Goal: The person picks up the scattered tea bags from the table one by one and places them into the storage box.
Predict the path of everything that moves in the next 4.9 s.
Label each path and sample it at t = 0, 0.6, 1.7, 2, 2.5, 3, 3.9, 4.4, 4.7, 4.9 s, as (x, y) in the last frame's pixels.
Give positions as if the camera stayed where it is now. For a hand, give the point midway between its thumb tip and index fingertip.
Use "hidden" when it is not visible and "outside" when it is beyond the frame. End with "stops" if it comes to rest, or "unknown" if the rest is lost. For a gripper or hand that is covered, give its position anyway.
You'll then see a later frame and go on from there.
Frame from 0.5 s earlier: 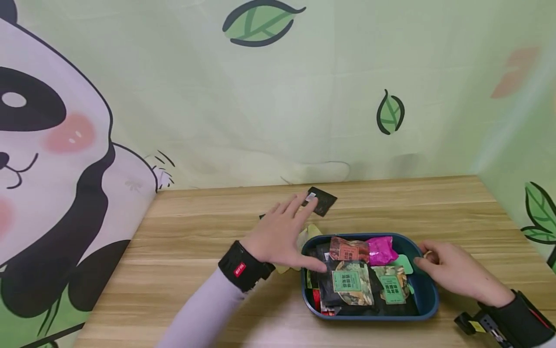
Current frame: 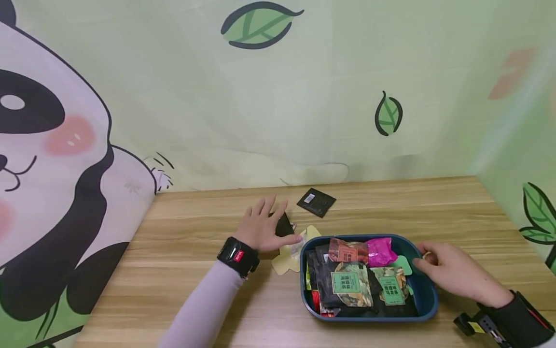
black tea bag with barcode: (283, 224) (284, 224) (286, 219) (302, 227) (331, 261) (323, 277) stops
left hand: (288, 215) (285, 218) (286, 215) (301, 222) (329, 254) (338, 265) (282, 217) (280, 222) (279, 225) (276, 226)

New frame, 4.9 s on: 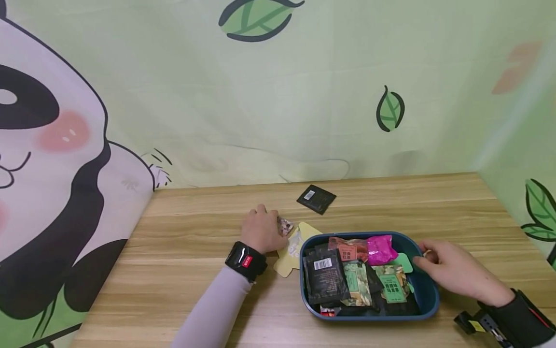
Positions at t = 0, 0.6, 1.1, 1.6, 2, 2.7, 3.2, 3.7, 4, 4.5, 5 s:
tea bag with pale pink floral print: (283, 226) (278, 220) (308, 222) (382, 258) (405, 290) stops
black tea bag with barcode: (316, 198) (316, 198) (316, 198) (316, 198) (316, 198) (316, 198) (316, 198) (326, 198) (319, 196) (298, 196) (309, 204)
left hand: (276, 224) (271, 221) (304, 220) (369, 252) (382, 240) (328, 203) (320, 196) (318, 197) (313, 196) (295, 197) (305, 200)

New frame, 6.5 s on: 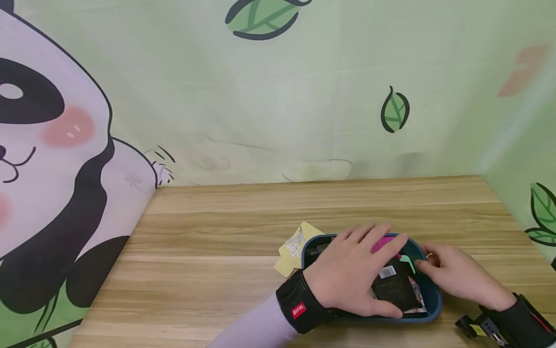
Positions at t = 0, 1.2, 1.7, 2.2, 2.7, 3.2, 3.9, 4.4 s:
pale yellow packet: (295, 247) (295, 247) (295, 247) (307, 230) (301, 239) (295, 222) (381, 253) (401, 270)
left hand: (392, 266) (291, 229) (300, 240) (305, 244) (300, 241) (287, 226) (357, 255) (377, 269)

